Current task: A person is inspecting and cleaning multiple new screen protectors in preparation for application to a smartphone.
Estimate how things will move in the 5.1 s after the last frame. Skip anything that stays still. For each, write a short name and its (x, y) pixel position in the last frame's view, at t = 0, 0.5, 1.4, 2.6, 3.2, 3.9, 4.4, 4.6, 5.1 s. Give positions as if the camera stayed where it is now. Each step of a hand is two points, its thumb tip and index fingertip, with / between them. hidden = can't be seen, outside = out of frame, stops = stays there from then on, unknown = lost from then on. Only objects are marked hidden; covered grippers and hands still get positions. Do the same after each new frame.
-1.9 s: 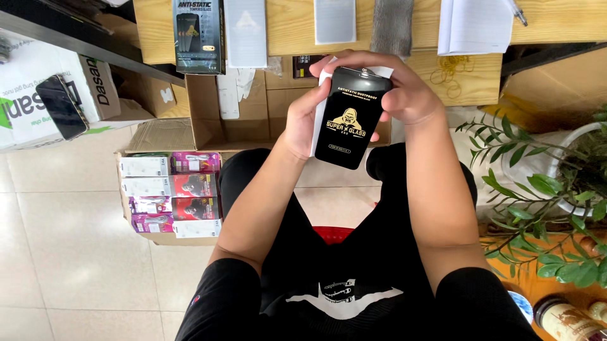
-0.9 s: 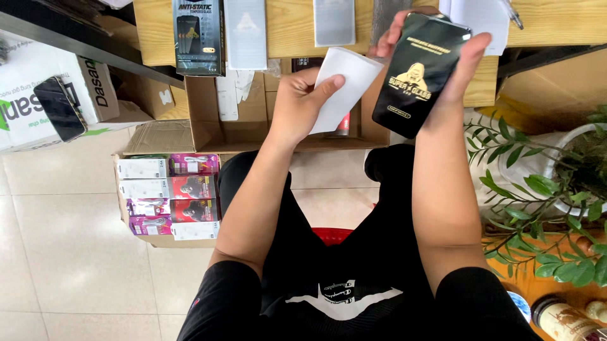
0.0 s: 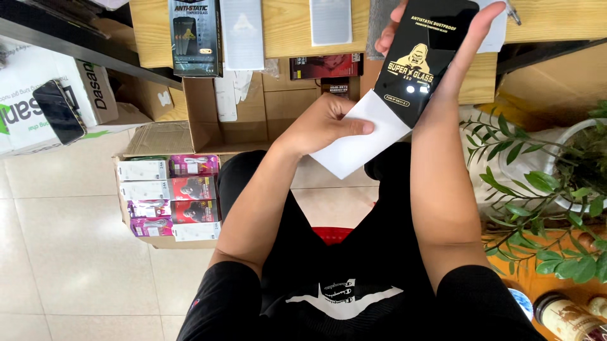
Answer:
black screen protector with gold logo: (424, 59) (370, 56) hidden hidden hidden hidden hidden hidden hidden
white paper sleeve: (360, 135) (352, 117) (335, 100) (340, 61) (339, 56) (337, 58) (344, 57) (341, 55) (334, 54)
left hand: (372, 127)/(367, 134) (361, 99)/(358, 108) (344, 77)/(348, 79) (332, 64)/(305, 55) (310, 56)/(308, 46) (287, 49)/(307, 54) (336, 63)/(303, 74) (330, 60)/(309, 62) (307, 51)/(305, 59)
right hand: (502, 17)/(406, 21) (406, 35)/(363, 26) (352, 70)/(351, 51) (343, 63)/(375, 58) (366, 55)/(373, 49) (360, 56)/(367, 50) (345, 61)/(373, 49) (348, 57)/(368, 44) (365, 53)/(365, 47)

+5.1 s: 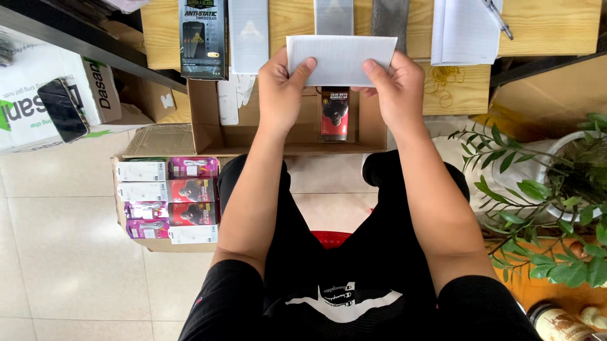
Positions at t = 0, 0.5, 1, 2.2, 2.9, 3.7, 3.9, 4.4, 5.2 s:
white paper sleeve: (340, 61) (349, 24) (330, 11) (349, 34) stops
black screen protector with gold logo: hidden hidden hidden hidden hidden (337, 44) (389, 88) (438, 75) (352, 132)
white paper sleeve: (249, 35) (249, 35) (249, 35) (287, 54) (313, 110) (336, 119) (375, 154) (383, 176) (338, 135)
left hand: (312, 58)/(310, 66) (320, 68)/(308, 47) (334, 96)/(332, 89) (287, 84)/(285, 92) (277, 71)/(344, 82) (311, 72)/(357, 93) (342, 109)/(395, 122) (361, 160)/(399, 156) (330, 109)/(375, 112)
right hand: (367, 62)/(367, 57) (368, 53)/(365, 34) (334, 54)/(336, 30) (344, 100)/(341, 94) (324, 126)/(320, 137) (375, 96)/(365, 92) (424, 96)/(380, 58) (504, 54)/(476, 16) (393, 91)/(364, 74)

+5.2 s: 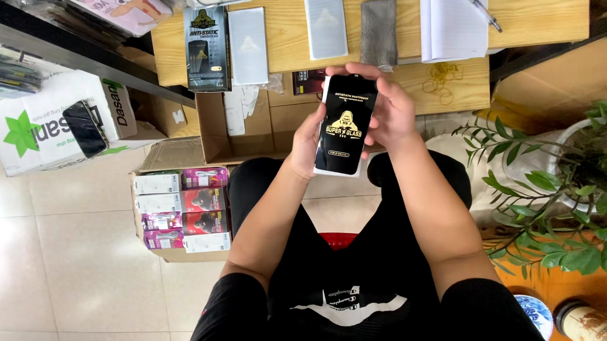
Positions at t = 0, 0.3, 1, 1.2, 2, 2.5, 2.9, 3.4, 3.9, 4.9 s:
black screen protector with gold logo: (345, 124) (341, 117) (311, 100) (299, 94) (311, 100) (333, 120) (307, 97) (337, 124) (338, 123) (331, 116)
white paper sleeve: (327, 123) (320, 116) (287, 104) (274, 98) (288, 103) (311, 112) (283, 96) (322, 111) (325, 106) (306, 105)
left hand: (323, 105)/(367, 105) (319, 103)/(360, 100) (281, 79)/(332, 81) (266, 74)/(320, 71) (282, 81)/(328, 78) (314, 102)/(352, 105) (277, 80)/(324, 75) (320, 101)/(356, 119) (325, 102)/(351, 96) (304, 91)/(339, 93)
right hand: (380, 82)/(351, 68) (375, 100)/(368, 52) (312, 165)/(295, 131) (304, 186)/(287, 156) (314, 168)/(297, 135) (359, 119)/(368, 66) (305, 180)/(285, 147) (343, 135)/(326, 91) (334, 133)/(328, 83) (356, 123)/(358, 66)

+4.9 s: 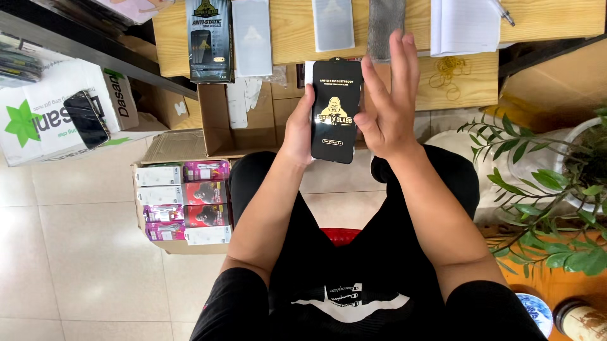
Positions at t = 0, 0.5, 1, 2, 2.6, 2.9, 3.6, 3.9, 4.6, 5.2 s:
black screen protector with gold logo: (336, 111) (311, 97) (288, 84) (305, 88) (292, 86) (299, 90) (298, 88) (296, 87) (295, 85) (310, 90)
white paper sleeve: (310, 99) (288, 93) (269, 88) (286, 97) (275, 95) (278, 95) (276, 95) (278, 97) (279, 97) (290, 94)
left hand: (309, 85)/(345, 87) (283, 75)/(339, 75) (259, 68)/(302, 49) (270, 71)/(283, 42) (257, 70)/(271, 40) (265, 72)/(277, 37) (266, 71)/(279, 38) (262, 69)/(277, 41) (260, 68)/(274, 44) (290, 73)/(288, 41)
right hand: (362, 118)/(366, 60) (346, 151)/(332, 101) (343, 172)/(320, 129) (333, 173)/(310, 137) (344, 163)/(328, 125) (341, 165)/(320, 130) (308, 159)/(305, 143) (335, 136)/(335, 126) (326, 146)/(321, 125) (317, 161)/(306, 137)

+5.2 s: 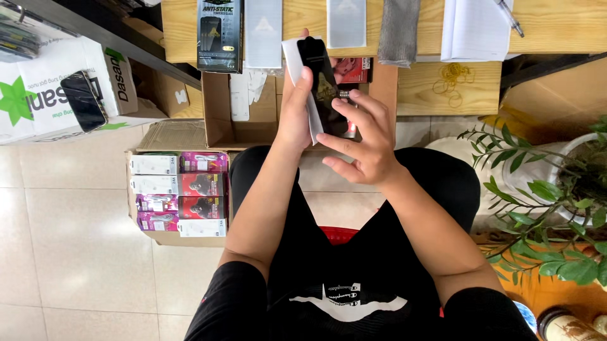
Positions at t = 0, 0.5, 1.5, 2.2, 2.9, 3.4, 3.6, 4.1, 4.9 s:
black screen protector with gold logo: (323, 87) (360, 115) (349, 110) (366, 112) (363, 109) (378, 107) (393, 109) (387, 106) (384, 102)
white paper sleeve: (303, 90) (342, 116) (333, 107) (357, 107) (352, 103) (339, 95) (334, 92) stops
left hand: (305, 69)/(303, 36) (355, 107)/(364, 64) (340, 88)/(347, 59) (374, 142)/(352, 57) (377, 130)/(347, 55) (359, 107)/(334, 50) (354, 96)/(330, 49) (354, 96)/(336, 51) (352, 91)/(337, 55)
right hand: (328, 159)/(317, 135) (371, 128)/(347, 103) (365, 129)/(340, 103) (403, 103)/(372, 76) (367, 118)/(368, 68) (402, 100)/(380, 61) (440, 78)/(380, 58) (431, 75)/(377, 57) (428, 68)/(374, 52)

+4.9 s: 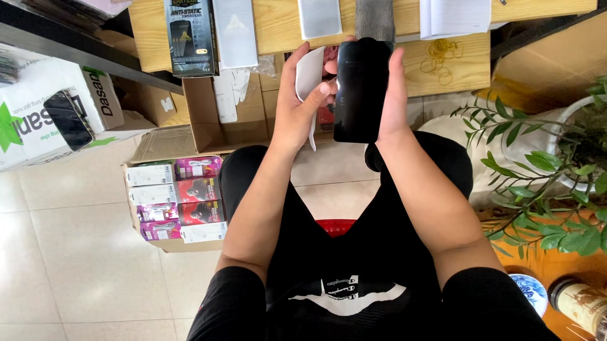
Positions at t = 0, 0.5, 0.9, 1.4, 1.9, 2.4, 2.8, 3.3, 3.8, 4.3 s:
black screen protector with gold logo: (361, 91) (361, 91) (362, 93) (363, 95) (364, 95) (362, 94) (345, 88) (325, 99) (319, 116) (317, 113)
white paper sleeve: (309, 85) (309, 86) (308, 85) (310, 85) (310, 86) (309, 86) (318, 91) (299, 109) (291, 120) (288, 116)
gray cleaning cloth: (375, 20) (375, 20) (375, 20) (375, 20) (375, 20) (375, 20) (375, 20) (375, 20) (375, 13) (370, 42)
left hand: (326, 84)/(309, 47) (326, 84)/(309, 49) (326, 87)/(309, 49) (326, 90)/(310, 49) (325, 91)/(310, 50) (326, 87)/(310, 50) (340, 95)/(322, 54) (303, 84)/(347, 78) (289, 96)/(342, 84) (288, 92)/(340, 84)
right hand: (402, 52)/(345, 41) (400, 51)/(344, 42) (402, 56)/(347, 41) (403, 62)/(347, 48) (405, 63)/(347, 49) (401, 56)/(346, 47) (359, 66)/(357, 34) (382, 47)/(373, 25) (384, 21)/(391, 8) (378, 39)/(383, 37)

